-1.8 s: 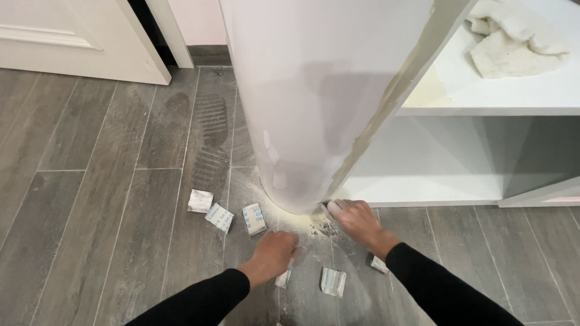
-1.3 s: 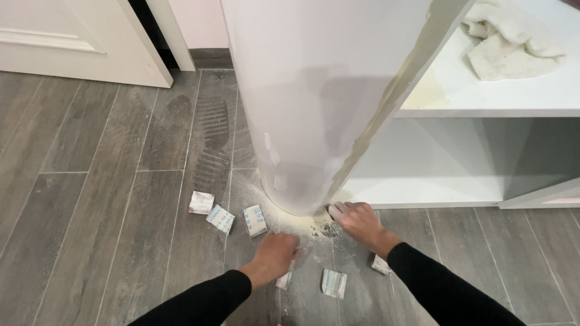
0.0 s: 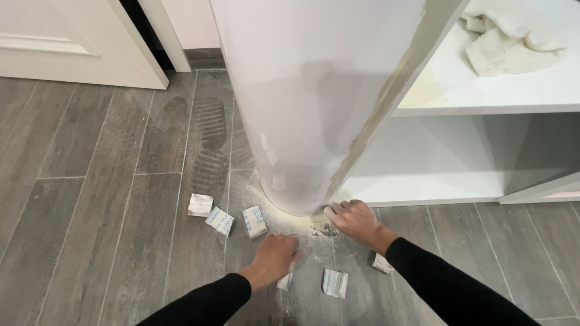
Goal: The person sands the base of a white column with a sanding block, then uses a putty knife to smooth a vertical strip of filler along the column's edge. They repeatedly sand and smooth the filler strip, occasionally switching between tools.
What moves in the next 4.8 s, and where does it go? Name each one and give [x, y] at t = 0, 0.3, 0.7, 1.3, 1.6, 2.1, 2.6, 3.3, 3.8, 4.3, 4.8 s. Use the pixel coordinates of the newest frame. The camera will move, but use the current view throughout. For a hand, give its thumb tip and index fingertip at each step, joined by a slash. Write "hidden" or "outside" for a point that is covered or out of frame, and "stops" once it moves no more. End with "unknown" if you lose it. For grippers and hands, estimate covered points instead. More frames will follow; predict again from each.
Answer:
small sandpaper-wrapped sanding block: [327, 211] [322, 210] [328, 208] [325, 210] [319, 214] [321, 214] [318, 214] [331, 220] [328, 232] [338, 212] [331, 212]
left hand: [298, 251]/[290, 259] [303, 250]/[292, 257] [301, 250]/[292, 259] [299, 252]/[291, 261] [303, 254]/[293, 262] [301, 253]/[292, 262] [304, 252]/[293, 260] [327, 239]/[323, 228] [325, 238]/[330, 225] [325, 229]/[316, 241] [316, 245]/[303, 254]
right hand: [333, 210]/[332, 211] [327, 211]/[326, 212] [327, 202]/[333, 208] [327, 208]/[327, 209] [328, 209]/[322, 210] [333, 210]/[323, 209] [327, 206]/[322, 208] [327, 221]/[331, 220] [339, 235]/[338, 235] [332, 211]/[335, 223] [327, 207]/[336, 216]

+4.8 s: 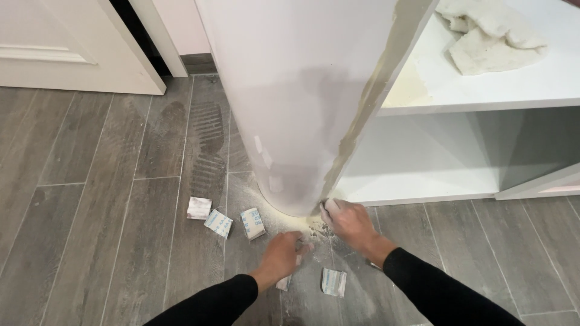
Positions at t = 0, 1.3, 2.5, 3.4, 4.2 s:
left hand: [312, 244]/[299, 253] [312, 252]/[301, 261] [312, 254]/[300, 259] [313, 257]/[307, 260] [307, 257]/[301, 264]
right hand: [323, 206]/[332, 215] [314, 210]/[324, 216] [318, 215]/[317, 213] [322, 208]/[334, 214] [321, 208]/[337, 216]

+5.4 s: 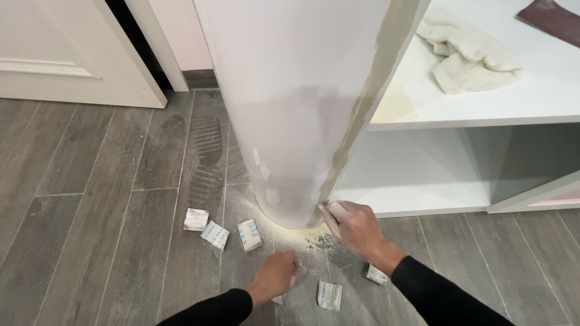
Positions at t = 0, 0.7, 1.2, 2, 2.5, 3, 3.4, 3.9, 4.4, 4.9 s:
small sandpaper-wrapped sanding block: [326, 211] [333, 199] [334, 203] [332, 208] [329, 199] [331, 197] [320, 207] [324, 201] [331, 197] [326, 197]
right hand: [322, 208]/[336, 222] [327, 198]/[348, 212] [327, 203]/[345, 214] [327, 209]/[336, 217] [323, 202]/[323, 201] [328, 197]/[326, 197] [330, 212]/[315, 207] [328, 205]/[318, 202] [336, 195]/[326, 194] [329, 198]/[321, 197]

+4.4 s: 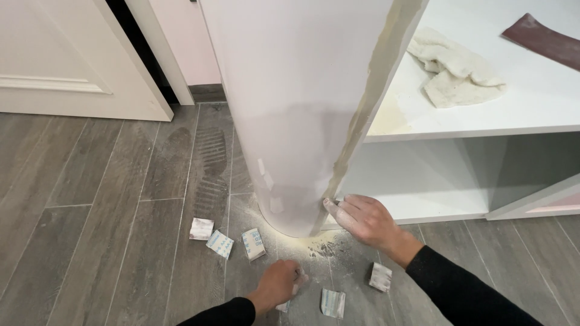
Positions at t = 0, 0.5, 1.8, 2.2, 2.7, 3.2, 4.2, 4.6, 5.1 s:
small sandpaper-wrapped sanding block: [332, 204] [328, 203] [321, 211] [329, 199] [329, 200] [326, 203] [328, 202] [344, 188] [342, 188]
right hand: [337, 201]/[328, 201] [331, 205]/[323, 204] [331, 218]/[315, 214] [328, 196]/[322, 198] [328, 200]/[325, 202] [331, 203]/[326, 206] [332, 203]/[326, 209] [344, 185]/[339, 186] [340, 188]/[337, 189]

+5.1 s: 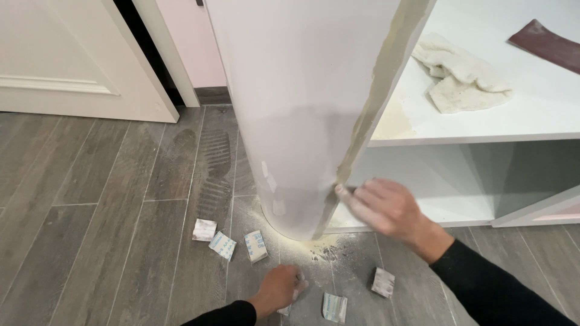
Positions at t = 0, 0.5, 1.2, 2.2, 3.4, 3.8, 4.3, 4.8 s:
small sandpaper-wrapped sanding block: [345, 190] [335, 228] [356, 276] [367, 321] [360, 276] [355, 264] [340, 241] [313, 236]
left hand: [306, 282]/[300, 287] [314, 279]/[305, 283] [296, 233]/[328, 222] [288, 253]/[326, 240] [281, 269]/[315, 244] [284, 261]/[310, 245] [341, 248]/[345, 235] [310, 226]/[319, 232]
right hand: [344, 190]/[340, 190] [350, 230]/[333, 227] [367, 285]/[347, 272] outside/[364, 324] [356, 275]/[354, 276] [349, 262]/[347, 263] [340, 241]/[341, 239] [345, 186]/[354, 184]

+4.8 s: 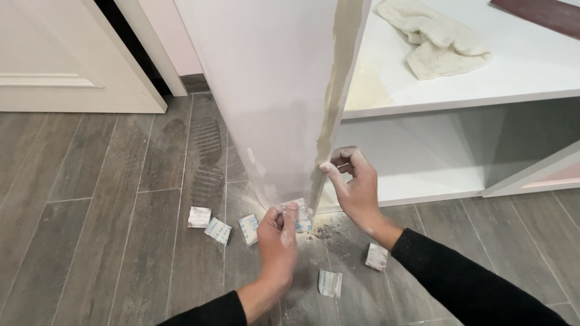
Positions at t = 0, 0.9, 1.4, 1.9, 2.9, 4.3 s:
small sandpaper-wrapped sanding block: [295, 215] [283, 204] [302, 168] [325, 112] [324, 130] [333, 159]
left hand: [291, 204]/[300, 210] [294, 199]/[301, 206] [302, 166]/[308, 163] [328, 110]/[327, 124] [334, 129]/[329, 138] [332, 150]/[336, 162]
right hand: [323, 163]/[333, 161] [317, 179]/[327, 165] [340, 180]/[343, 173] [328, 169]/[330, 162] [354, 197]/[359, 192] [313, 52]/[369, 0]

